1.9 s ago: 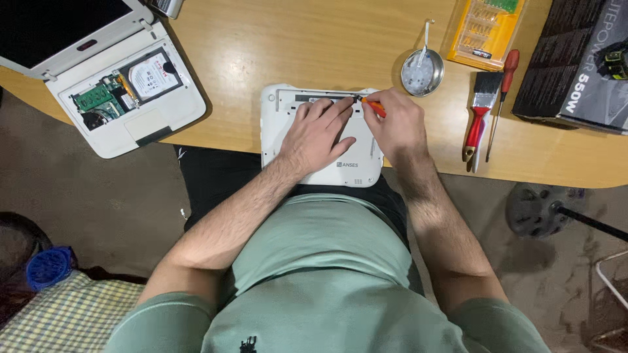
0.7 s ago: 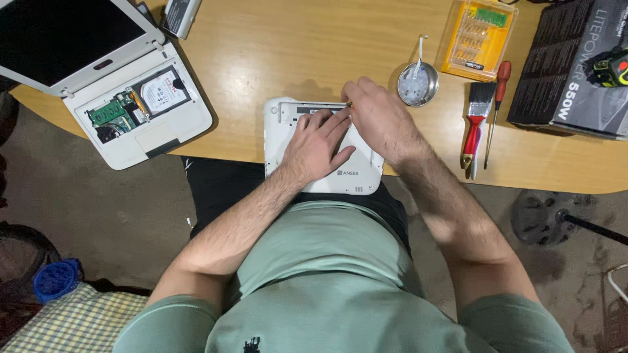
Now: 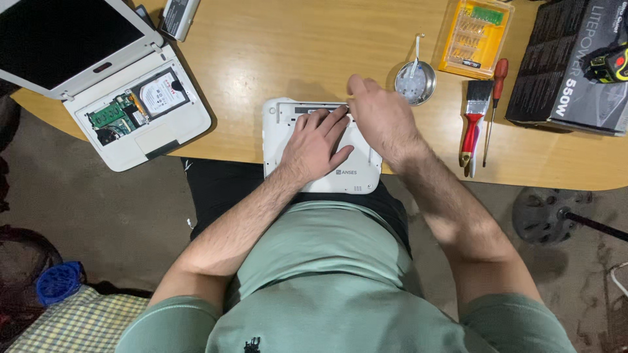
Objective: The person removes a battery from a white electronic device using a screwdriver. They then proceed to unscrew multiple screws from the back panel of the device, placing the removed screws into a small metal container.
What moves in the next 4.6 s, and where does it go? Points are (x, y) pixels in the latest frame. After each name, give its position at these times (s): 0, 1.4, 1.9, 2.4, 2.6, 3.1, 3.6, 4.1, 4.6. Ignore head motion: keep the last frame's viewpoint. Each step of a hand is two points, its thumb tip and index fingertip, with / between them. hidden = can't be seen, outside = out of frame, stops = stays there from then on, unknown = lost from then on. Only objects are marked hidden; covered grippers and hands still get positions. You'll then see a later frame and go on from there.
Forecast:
orange and red precision screwdriver: (350, 106) (358, 105) (361, 107) (373, 126) (370, 128) (368, 134) (362, 136) (360, 136) (427, 97)
tiny screw: hidden hidden hidden (343, 118) (342, 122) (341, 127) (343, 137) (342, 141) hidden
left hand: (350, 147)/(346, 120) (350, 147)/(347, 121) (350, 146)/(346, 120) (340, 126)/(336, 113) (339, 125)/(339, 116) (337, 126)/(335, 125) (343, 137)/(340, 136) (343, 139)/(339, 140) (341, 137)/(335, 137)
right hand: (354, 102)/(355, 96) (345, 110)/(355, 83) (361, 110)/(357, 96) (366, 128)/(370, 119) (363, 130)/(366, 120) (362, 134)/(362, 126) (348, 142)/(347, 136) (347, 144)/(348, 140) (418, 94)/(418, 97)

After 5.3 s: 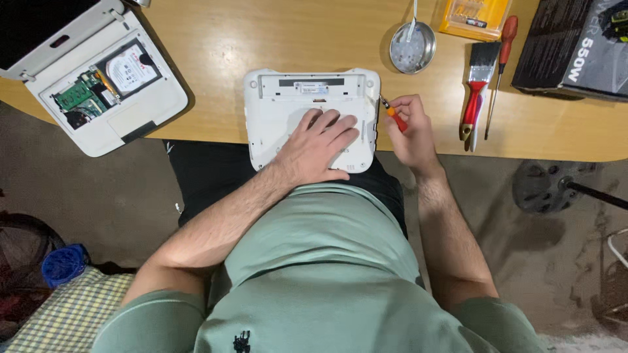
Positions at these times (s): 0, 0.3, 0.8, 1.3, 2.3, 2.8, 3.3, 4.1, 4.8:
white closed netbook: (312, 122) (307, 111) (300, 91) stops
orange and red precision screwdriver: (394, 115) (400, 123) (387, 144) (374, 146) (363, 151) hidden hidden (358, 138) (356, 140)
left hand: (351, 178)/(353, 133) (341, 166)/(354, 120) (347, 150)/(356, 99) (349, 148)/(355, 99) (355, 147)/(354, 100) (349, 148)/(356, 100) stops
right hand: (391, 116)/(393, 104) (397, 128)/(401, 115) (381, 147)/(387, 138) (373, 149)/(370, 144) (356, 147)/(358, 146) (361, 142)/(354, 125) (350, 147)/(359, 131) (358, 141)/(352, 126) (355, 139)/(358, 137)

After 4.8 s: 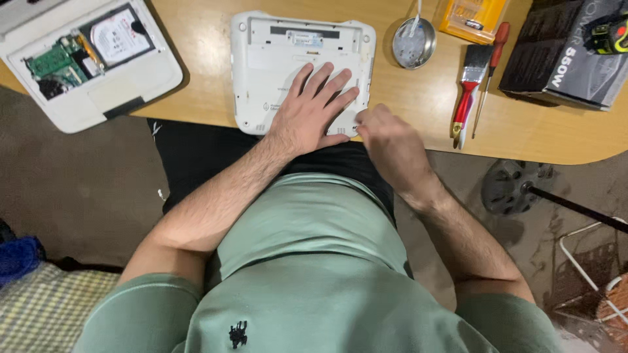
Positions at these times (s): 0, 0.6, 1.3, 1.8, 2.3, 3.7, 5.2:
right hand: (357, 126)/(360, 125) (351, 143)/(358, 112) (353, 146)/(358, 125) (362, 130)/(358, 120) (366, 133)/(359, 127) (363, 131)/(358, 126) (356, 131)/(370, 108)

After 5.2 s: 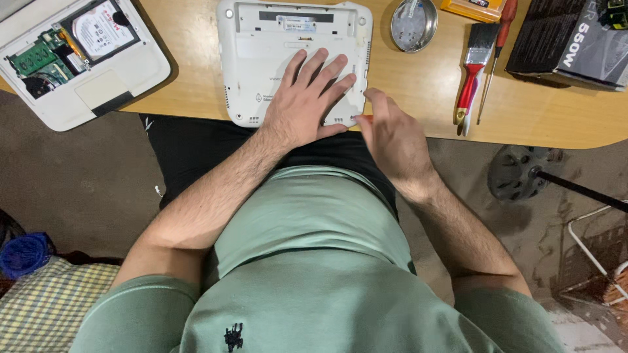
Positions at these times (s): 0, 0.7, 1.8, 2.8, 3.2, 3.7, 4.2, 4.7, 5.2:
orange and red precision screwdriver: (366, 118) (373, 120) (386, 111) (406, 114) (383, 137) (384, 137) (358, 130) (341, 134) hidden
tiny screw: hidden (353, 117) (354, 105) (371, 83) hidden hidden hidden hidden hidden
left hand: (345, 128)/(352, 75) (344, 129)/(353, 74) (351, 101)/(348, 101) (374, 88)/(369, 80) (411, 38)/(403, 33) (330, 68)/(318, 75) (317, 126)/(317, 90) (320, 124)/(322, 92) (318, 125)/(321, 94)
right hand: (355, 121)/(369, 96) (376, 124)/(369, 104) (381, 114)/(391, 93) (397, 113)/(415, 99) (375, 139)/(393, 119) (374, 134)/(380, 131) (349, 130)/(351, 126) (334, 130)/(335, 129) (331, 127)/(332, 128)

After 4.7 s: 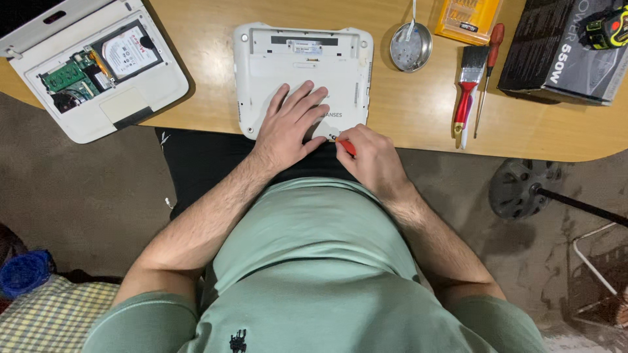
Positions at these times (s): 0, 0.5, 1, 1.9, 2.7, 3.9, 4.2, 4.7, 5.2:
orange and red precision screwdriver: (345, 145) hidden hidden hidden (333, 138) (331, 138) (330, 138) (345, 142) (340, 142)
right hand: (339, 142)/(339, 141) (335, 140)/(336, 141) (331, 134)/(327, 130) (334, 144)/(333, 131) (332, 129)/(330, 122) (337, 134)/(333, 137) (325, 138)/(329, 131) (347, 144)/(337, 130) (344, 142)/(334, 130)

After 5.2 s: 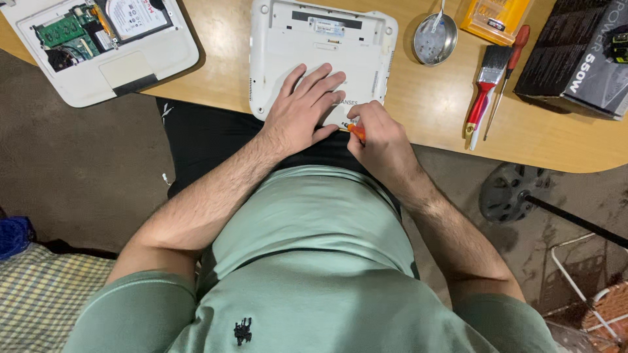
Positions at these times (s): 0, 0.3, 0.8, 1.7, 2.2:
right hand: (359, 131)/(351, 118) (358, 130)/(348, 116) (348, 119)/(341, 110) (333, 137)/(345, 108) (345, 122)/(341, 109)

